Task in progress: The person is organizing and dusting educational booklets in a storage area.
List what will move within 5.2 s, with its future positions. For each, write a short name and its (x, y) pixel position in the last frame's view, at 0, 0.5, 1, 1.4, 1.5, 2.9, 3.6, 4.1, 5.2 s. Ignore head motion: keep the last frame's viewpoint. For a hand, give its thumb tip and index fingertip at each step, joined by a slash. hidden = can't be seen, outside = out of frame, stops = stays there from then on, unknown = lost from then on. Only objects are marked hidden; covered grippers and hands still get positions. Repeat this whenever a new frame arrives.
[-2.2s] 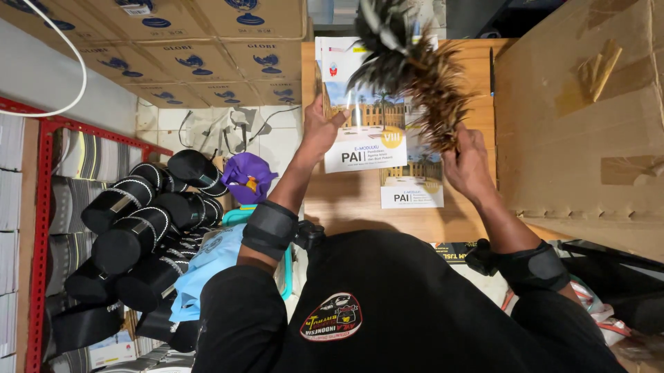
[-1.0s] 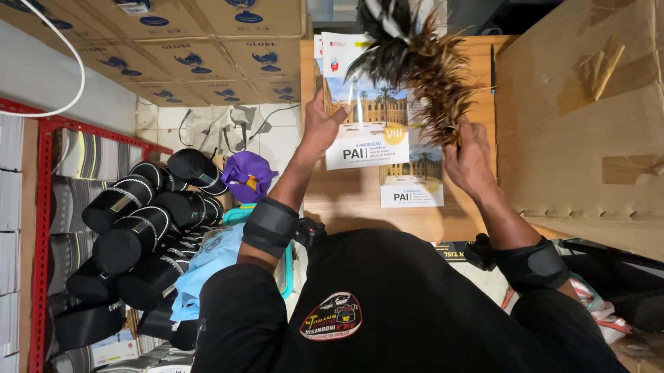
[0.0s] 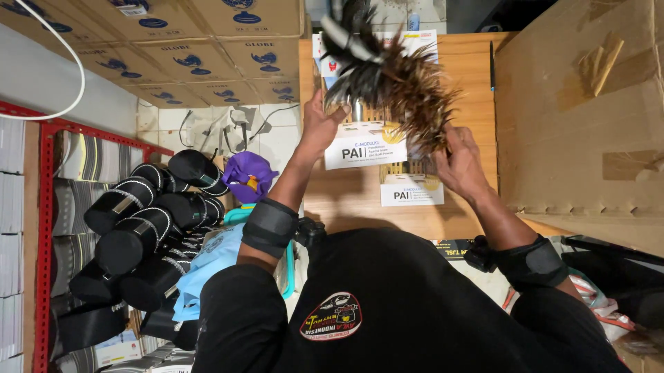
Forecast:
brown and black feather duster: (407, 87) (405, 89) (399, 94) (435, 74) (429, 73) (476, 95) (484, 97) (483, 100) (474, 120)
left hand: (349, 106)/(343, 86) (349, 107)/(345, 90) (340, 104)/(342, 91) (349, 107)/(344, 88) (348, 106)/(345, 89) (349, 111)/(344, 94) (345, 112)/(340, 98) (347, 112)/(343, 98) (347, 118)/(343, 104)
right hand: (440, 150)/(445, 124) (444, 152)/(442, 141) (435, 155)/(436, 138) (456, 144)/(461, 120) (455, 145)/(457, 133) (475, 149)/(487, 128) (477, 153)/(493, 136) (468, 148)/(495, 131) (399, 112)/(394, 122)

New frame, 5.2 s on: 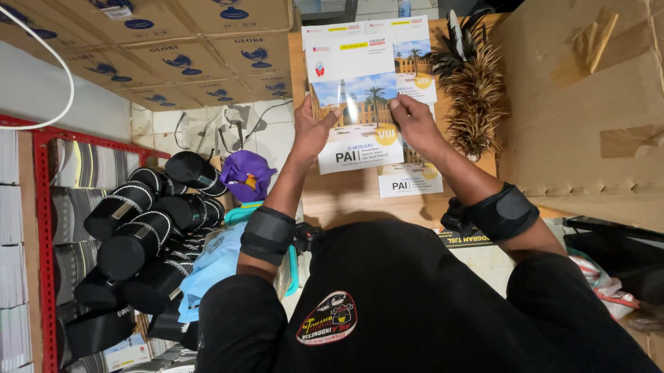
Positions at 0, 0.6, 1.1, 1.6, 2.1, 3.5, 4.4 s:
PAI booklet: (352, 98) (350, 121) (348, 141) (346, 160) (346, 172) (345, 163) (345, 157)
left hand: (340, 111)/(335, 97) (317, 109)/(321, 122) (323, 132)/(322, 141) (324, 152)/(320, 156) (326, 164)/(318, 170) (338, 174)/(328, 161) (336, 169)/(325, 157)
right hand: (392, 103)/(388, 113) (385, 123)/(380, 127) (379, 144)/(382, 153) (373, 163)/(375, 168) (373, 175)/(376, 174) (353, 188)/(366, 159) (357, 181)/(364, 154)

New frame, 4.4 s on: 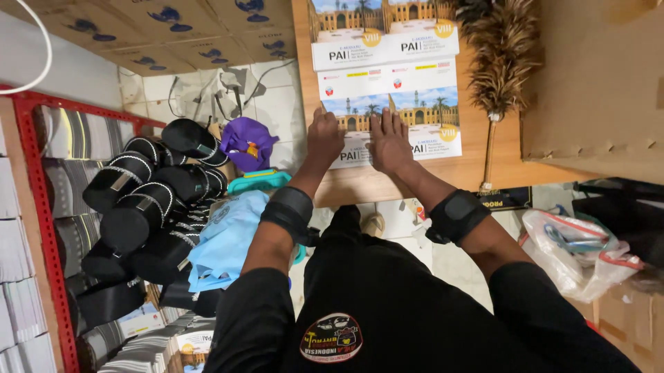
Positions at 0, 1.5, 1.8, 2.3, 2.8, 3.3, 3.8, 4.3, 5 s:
PAI booklet: (356, 117) (359, 139) stops
left hand: (345, 131)/(333, 119) (290, 165)/(285, 159) (288, 185)/(283, 186) (263, 262)/(257, 259) (251, 346)/(245, 347) outside outside outside outside
right hand: (368, 144)/(375, 113) (350, 142)/(345, 106) (341, 159)/(330, 126) (305, 208)/(284, 181) (280, 272)/(253, 252) (270, 321)/(235, 310) (246, 340)/(207, 336) (232, 371)/outside outside

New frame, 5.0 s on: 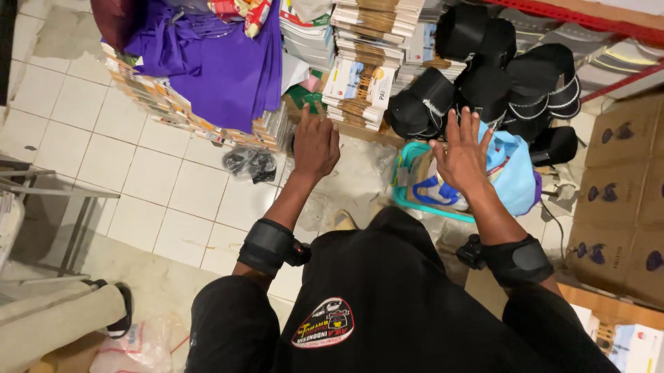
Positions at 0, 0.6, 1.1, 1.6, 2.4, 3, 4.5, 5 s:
left hand: (335, 127)/(330, 123) (330, 90)/(321, 90) (342, 33)/(333, 42) outside/(341, 1) outside outside outside outside
right hand: (432, 143)/(455, 112) (427, 108)/(446, 75) (425, 60)/(443, 25) (409, 19)/outside outside outside outside outside

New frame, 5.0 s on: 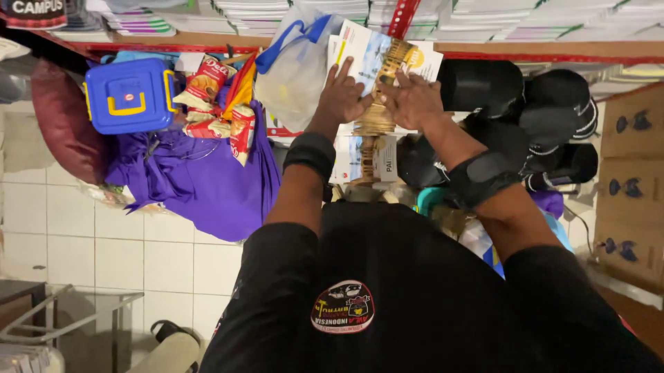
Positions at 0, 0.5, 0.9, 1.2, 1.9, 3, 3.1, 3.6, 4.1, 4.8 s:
PAI booklet: (384, 63) (382, 66) (379, 69) (380, 72) (379, 77) (381, 85) (381, 86) (377, 89) (377, 93) (376, 96)
left hand: (372, 97)/(361, 90) (370, 98)/(358, 92) (368, 108)/(355, 100) (364, 106)/(354, 98) (358, 95)/(348, 91) (351, 94)/(348, 87) (351, 94)/(347, 86) (350, 101)/(345, 85) (347, 99)/(345, 87) (347, 101)/(346, 92)
right hand: (384, 102)/(379, 85) (386, 99)/(392, 59) (387, 101)/(398, 45) (386, 104)/(401, 50) (376, 107)/(413, 67) (379, 108)/(413, 82) (379, 109)/(412, 84) (378, 113)/(409, 91) (379, 117)/(410, 97) (385, 121)/(410, 101)

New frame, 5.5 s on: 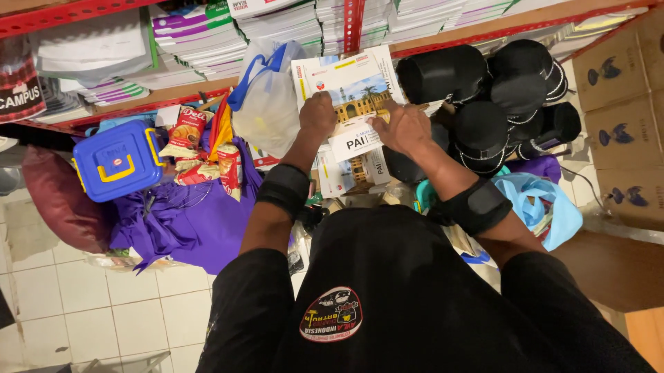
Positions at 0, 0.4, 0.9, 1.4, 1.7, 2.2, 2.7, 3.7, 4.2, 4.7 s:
PAI booklet: (354, 104) (357, 100) (358, 98) (359, 95) (358, 95) (356, 97) (357, 96) (356, 95) (375, 89) (402, 87)
left hand: (329, 107)/(326, 101) (331, 103)/(329, 96) (332, 103)/(328, 92) (334, 83)/(326, 86) (336, 77)/(323, 86) (333, 77)/(321, 90) (328, 77)/(319, 90) (326, 74)/(323, 87) (351, 60)/(345, 74) (383, 51)/(375, 59)
right hand: (371, 121)/(385, 105) (381, 113)/(392, 96) (376, 82)/(392, 75) (374, 75)/(395, 68) (380, 68)/(388, 72) (376, 71)/(387, 76) (379, 68)/(383, 75) (379, 69)/(387, 74) (404, 69)/(412, 78) (438, 73)/(442, 83)

